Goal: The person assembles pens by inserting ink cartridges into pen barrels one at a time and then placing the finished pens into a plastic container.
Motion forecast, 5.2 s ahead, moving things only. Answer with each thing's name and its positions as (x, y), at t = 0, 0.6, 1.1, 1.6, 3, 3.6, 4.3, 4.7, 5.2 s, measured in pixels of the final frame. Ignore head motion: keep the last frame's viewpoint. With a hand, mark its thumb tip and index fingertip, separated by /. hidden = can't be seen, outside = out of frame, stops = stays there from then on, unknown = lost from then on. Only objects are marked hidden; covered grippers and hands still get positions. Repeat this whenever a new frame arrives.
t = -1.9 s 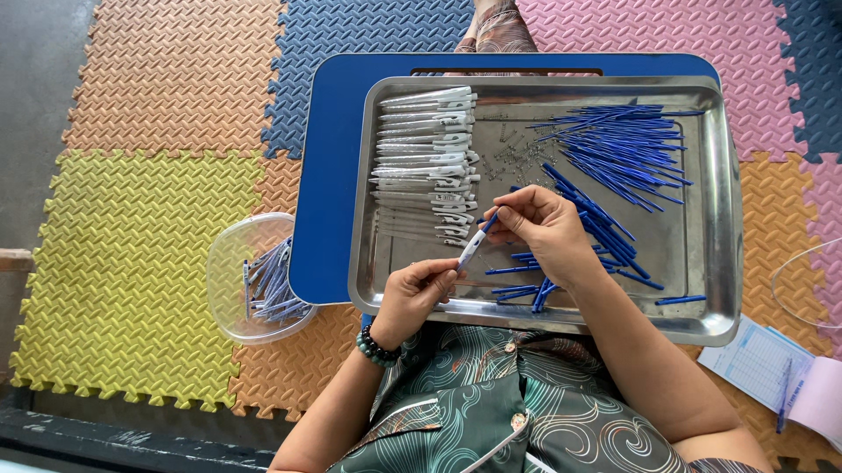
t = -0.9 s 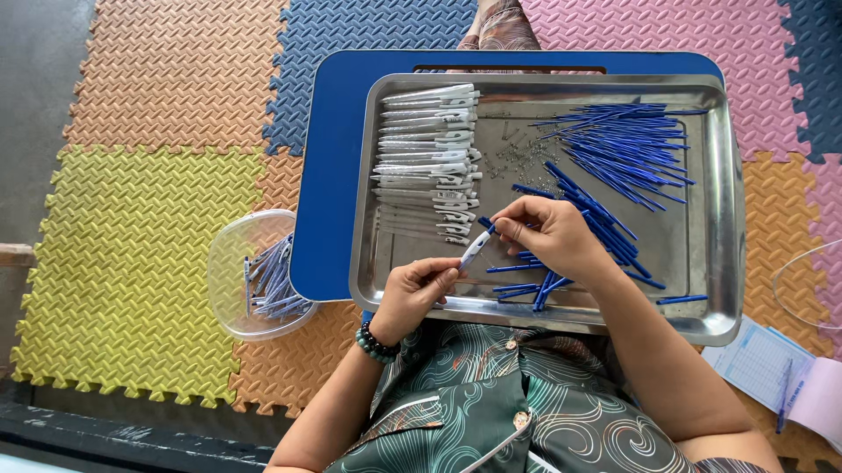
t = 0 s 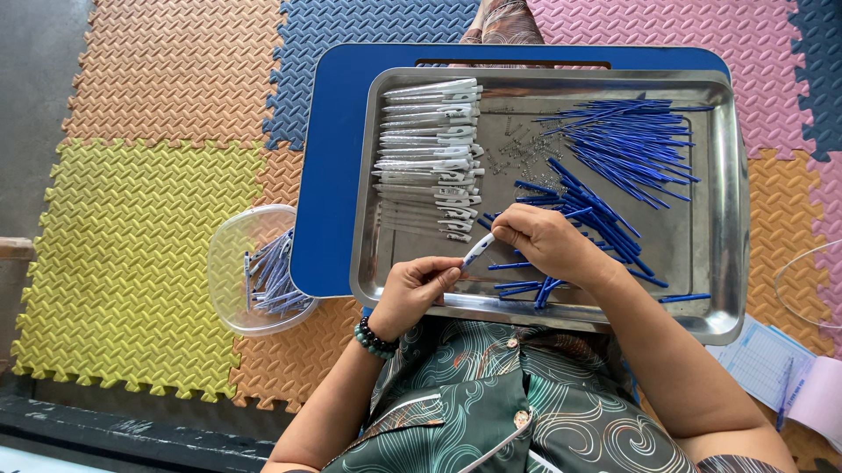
white pen barrel: (472, 254) (262, 221) hidden hidden hidden hidden hidden hidden hidden
white pen barrel: (430, 233) (430, 233) (427, 232) (475, 257) (457, 254) (470, 250) stops
thin blue ink cartridge: hidden hidden hidden hidden hidden (624, 221) (622, 189) (541, 232) (497, 228)
left hand: (458, 272)/(465, 261) (257, 238)/(259, 230) (424, 239)/(432, 233) (467, 270)/(470, 257) (462, 275)/(462, 253) (467, 278)/(472, 254) (468, 276)/(472, 254) stops
right hand: (499, 226)/(487, 231) (483, 258)/(485, 254) (497, 250)/(491, 242) (514, 237)/(517, 224) (616, 223)/(621, 220) (627, 224)/(626, 222) (649, 201)/(665, 196) (573, 220)/(581, 213) (507, 212)/(499, 210)

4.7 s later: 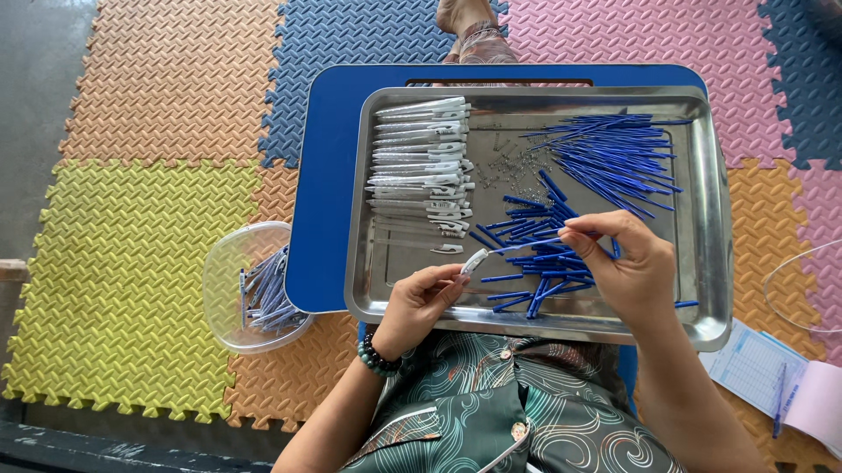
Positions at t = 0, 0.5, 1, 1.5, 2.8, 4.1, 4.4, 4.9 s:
white pen barrel: (468, 267) (467, 266) (458, 254) (468, 263) (474, 267) (474, 265) (304, 230) hidden
blue pen plunger: hidden (484, 242) (484, 234) (492, 229) (506, 239) (500, 245) (308, 200) hidden
thin blue ink cartridge: (530, 244) (488, 242) hidden hidden hidden hidden hidden hidden
left hand: (465, 285)/(469, 266) (465, 285)/(469, 264) (455, 280)/(457, 256) (463, 286)/(464, 262) (463, 288)/(466, 268) (463, 287)/(466, 266) (312, 250)/(307, 230) (379, 251)/(386, 243)
right hand: (560, 232)/(568, 226) (496, 226)/(489, 224) (491, 239)/(491, 236) (495, 232)/(498, 206) (520, 231)/(514, 225) (512, 240)/(505, 234) (573, 198)/(573, 196) (538, 203)/(549, 201)

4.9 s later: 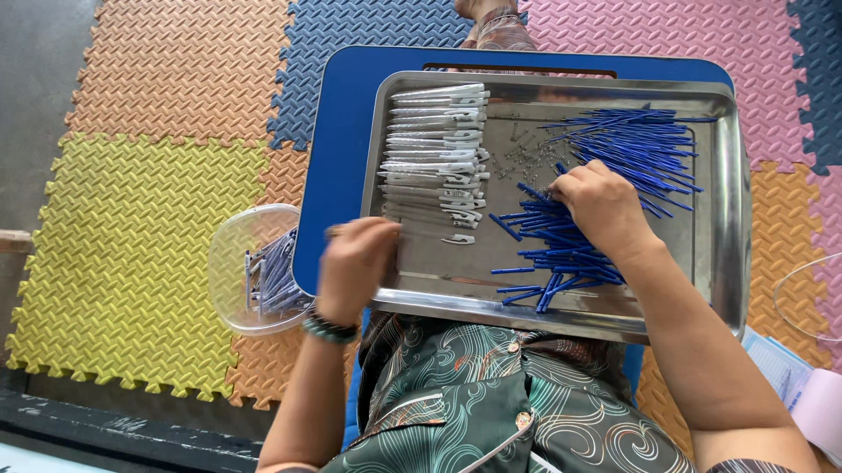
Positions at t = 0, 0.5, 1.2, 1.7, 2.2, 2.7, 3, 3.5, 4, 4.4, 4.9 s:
white pen barrel: (432, 235) (474, 243) (489, 249) (492, 250) (492, 251) (486, 250) (490, 250) (494, 255) (484, 248) stops
blue pen plunger: (504, 227) (504, 227) (504, 227) (504, 227) (504, 227) (504, 227) (504, 227) (504, 227) (504, 227) (519, 216) (519, 209)
thin blue ink cartridge: hidden hidden hidden hidden hidden (636, 202) (585, 216) (552, 237) hidden hidden hidden
left hand: (391, 236)/(399, 229) (462, 259)/(471, 246) (476, 266)/(485, 253) (479, 269)/(488, 256) (479, 270)/(488, 256) (473, 272)/(484, 258) (475, 271)/(486, 255) (479, 272)/(487, 258) (472, 267)/(481, 254) stops
right hand: (553, 195)/(565, 194) (547, 210)/(544, 196) (527, 218)/(522, 203) (518, 225)/(519, 215) (512, 237)/(513, 229) (654, 213)/(657, 211) (615, 228)/(617, 216) (591, 229)/(589, 229) (510, 209)/(508, 205) (513, 213)/(512, 209) (518, 214)/(522, 185)

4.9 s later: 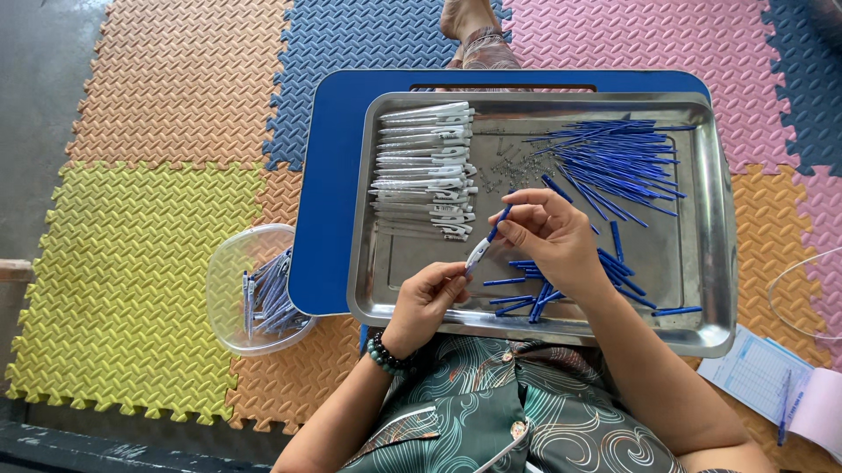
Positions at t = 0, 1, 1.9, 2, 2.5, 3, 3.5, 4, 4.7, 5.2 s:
blue pen plunger: (499, 222) (499, 239) (504, 232) (503, 240) (506, 240) (498, 241) (500, 245) (504, 237) stops
right hand: (500, 227)/(503, 199) (504, 242)/(499, 236) (511, 232)/(504, 221) (513, 232)/(509, 223) (513, 234)/(505, 223) (517, 229)/(509, 222) (515, 231)/(508, 227) (519, 225)/(506, 218) (518, 230)/(507, 230) (514, 226)/(513, 230)

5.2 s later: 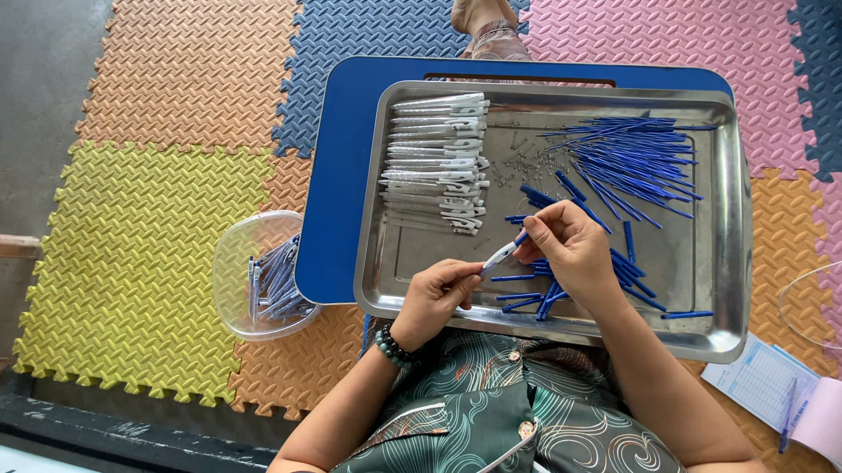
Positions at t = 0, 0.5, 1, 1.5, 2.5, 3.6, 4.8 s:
left hand: (477, 278)/(483, 264) (473, 275)/(480, 262) (476, 280)/(483, 267) (477, 281)/(484, 268) (482, 282)/(489, 269) (480, 282)/(490, 272) (379, 223)/(386, 217)
right hand: (528, 222)/(527, 225) (531, 235)/(512, 229) (522, 238)/(514, 250) (525, 245)/(515, 241) (521, 241)/(537, 273) (527, 249)/(537, 271) (493, 249)/(489, 243)

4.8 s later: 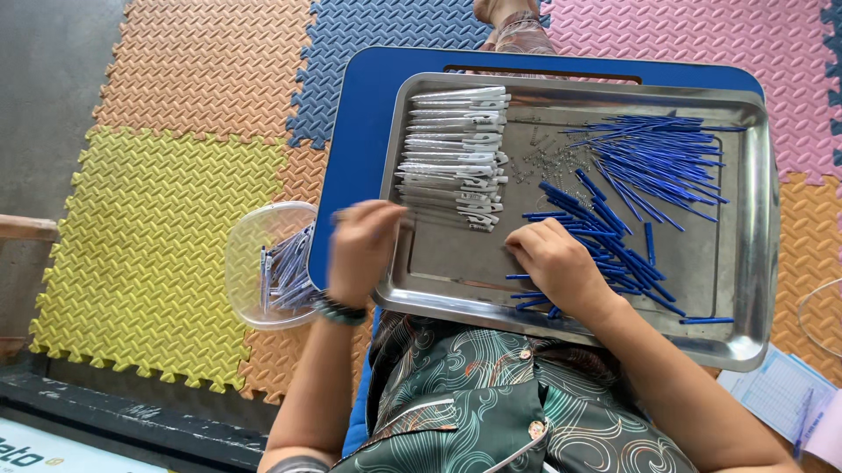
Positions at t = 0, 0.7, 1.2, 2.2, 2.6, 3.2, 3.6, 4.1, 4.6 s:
white pen barrel: (449, 221) (502, 262) (512, 267) (499, 250) (508, 256) (500, 254) (503, 253) (509, 259) (510, 257)
blue pen plunger: (524, 276) (524, 276) (524, 276) (524, 276) (524, 276) (525, 274) (540, 244) (544, 236) (535, 239)
left hand: (396, 218)/(404, 212) (487, 275)/(493, 261) (496, 287)/(498, 267) (481, 267)/(487, 255) (488, 273)/(496, 261) (485, 271)/(492, 257) (486, 270)/(492, 256) (493, 277)/(498, 263) (490, 280)/(493, 263)
right hand: (511, 248)/(507, 241) (547, 252)/(557, 239) (539, 262)/(536, 257) (613, 242)/(611, 243) (626, 228)/(620, 227) (534, 273)/(535, 266) (555, 250)/(550, 241) (556, 223)/(559, 218) (543, 235)/(539, 232)

